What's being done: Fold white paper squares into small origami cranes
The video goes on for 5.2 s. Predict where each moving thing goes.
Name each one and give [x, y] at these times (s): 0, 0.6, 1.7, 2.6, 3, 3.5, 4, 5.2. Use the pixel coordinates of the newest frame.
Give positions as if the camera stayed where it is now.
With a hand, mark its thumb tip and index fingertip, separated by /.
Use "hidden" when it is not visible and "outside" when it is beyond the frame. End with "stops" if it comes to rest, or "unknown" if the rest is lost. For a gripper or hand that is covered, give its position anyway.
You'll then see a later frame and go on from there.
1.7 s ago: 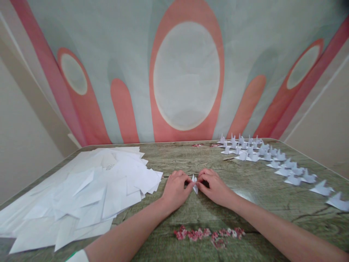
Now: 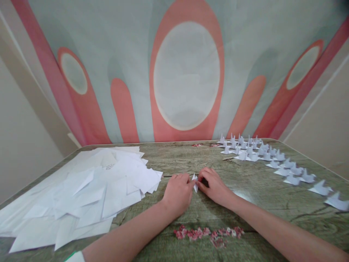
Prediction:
left hand: [192, 188]/[195, 185] [190, 191]/[196, 183] [189, 192]/[194, 187] [186, 198]/[192, 192] [189, 193]/[193, 192] [188, 186]/[192, 184] [193, 185]/[192, 180] [193, 183]/[194, 184]
right hand: [197, 182]/[200, 184] [203, 187]/[196, 185] [202, 186]/[197, 184] [205, 191]/[198, 187] [206, 184]/[199, 181] [201, 183]/[199, 179] stops

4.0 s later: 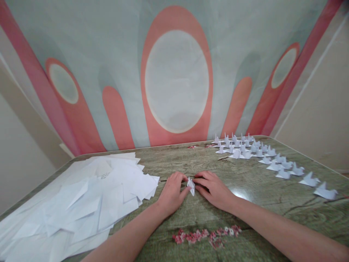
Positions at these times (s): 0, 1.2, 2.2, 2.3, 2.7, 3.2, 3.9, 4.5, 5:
left hand: [190, 188]/[189, 183] [190, 186]/[191, 187] [193, 190]/[194, 184] [194, 192]/[194, 186] [190, 193]/[194, 194] [193, 195]/[195, 196] [193, 192]/[193, 190] [192, 189]/[193, 189] [192, 189]/[191, 189]
right hand: [198, 187]/[193, 183] [196, 186]/[196, 188] [200, 187]/[197, 188] [200, 189]/[198, 191] [198, 192]/[199, 196] [198, 191]/[199, 195] [199, 187]/[198, 191] stops

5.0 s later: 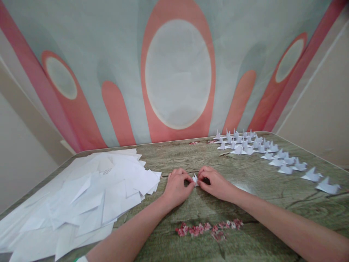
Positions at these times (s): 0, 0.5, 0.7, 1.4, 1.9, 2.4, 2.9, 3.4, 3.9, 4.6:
left hand: [194, 184]/[193, 184] [193, 184]/[191, 183] [193, 184]/[191, 181] [195, 187]/[199, 184] [202, 201]/[200, 182] [202, 200]/[199, 181] [202, 199]/[199, 180] [195, 190]/[195, 172] [193, 188]/[194, 181] [194, 187]/[196, 185]
right hand: [200, 182]/[201, 185] [200, 182]/[201, 184] [200, 182]/[201, 183] [205, 180]/[200, 183] [206, 193]/[198, 186] [205, 191]/[199, 188] [204, 188]/[199, 186] [198, 183]/[199, 179] [200, 185]/[198, 182] [200, 184]/[198, 184]

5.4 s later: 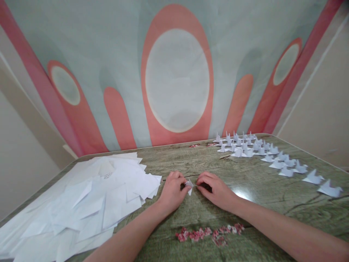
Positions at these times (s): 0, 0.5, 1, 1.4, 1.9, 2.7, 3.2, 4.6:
left hand: [190, 188]/[189, 188] [193, 189]/[194, 192] [194, 189]/[194, 193] [194, 188]/[194, 194] [194, 188]/[194, 194] [192, 184]/[192, 189] [193, 185]/[192, 185] [192, 188]/[193, 188]

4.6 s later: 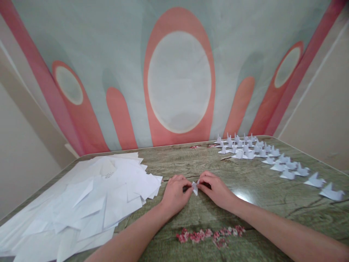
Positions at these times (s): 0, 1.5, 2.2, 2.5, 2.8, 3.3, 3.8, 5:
white origami crane: [195, 187] [196, 185] [195, 186] [197, 185] [197, 181] [198, 176] [216, 174] [298, 179]
left hand: [193, 189]/[194, 189] [197, 196]/[191, 185] [200, 201]/[193, 187] [201, 204]/[195, 185] [199, 199]/[194, 182] [199, 196]/[193, 180] [194, 205]/[195, 194] [192, 208]/[193, 198]
right hand: [198, 185]/[198, 189] [203, 186]/[202, 185] [200, 190]/[201, 189] [195, 192]/[202, 189] [198, 187]/[202, 185] [194, 180]/[201, 179] [218, 175]/[220, 176] [303, 182]/[308, 188]

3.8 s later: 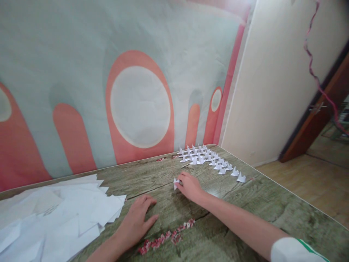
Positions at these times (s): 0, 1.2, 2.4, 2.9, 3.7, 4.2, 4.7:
white origami crane: [177, 183] [228, 176] [229, 179] stops
white paper square: hidden hidden hidden hidden [108, 211] [109, 208] [102, 196]
left hand: [156, 216]/[157, 205] [154, 219]/[156, 210] [154, 220]/[155, 211] [149, 219]/[152, 211] [113, 219]/[108, 204] [104, 218]/[108, 207] [100, 202]/[101, 191]
right hand: [178, 184]/[179, 184] [229, 177]/[233, 181] [192, 200]/[194, 204] [173, 200]/[175, 203] [172, 203]/[177, 208] stops

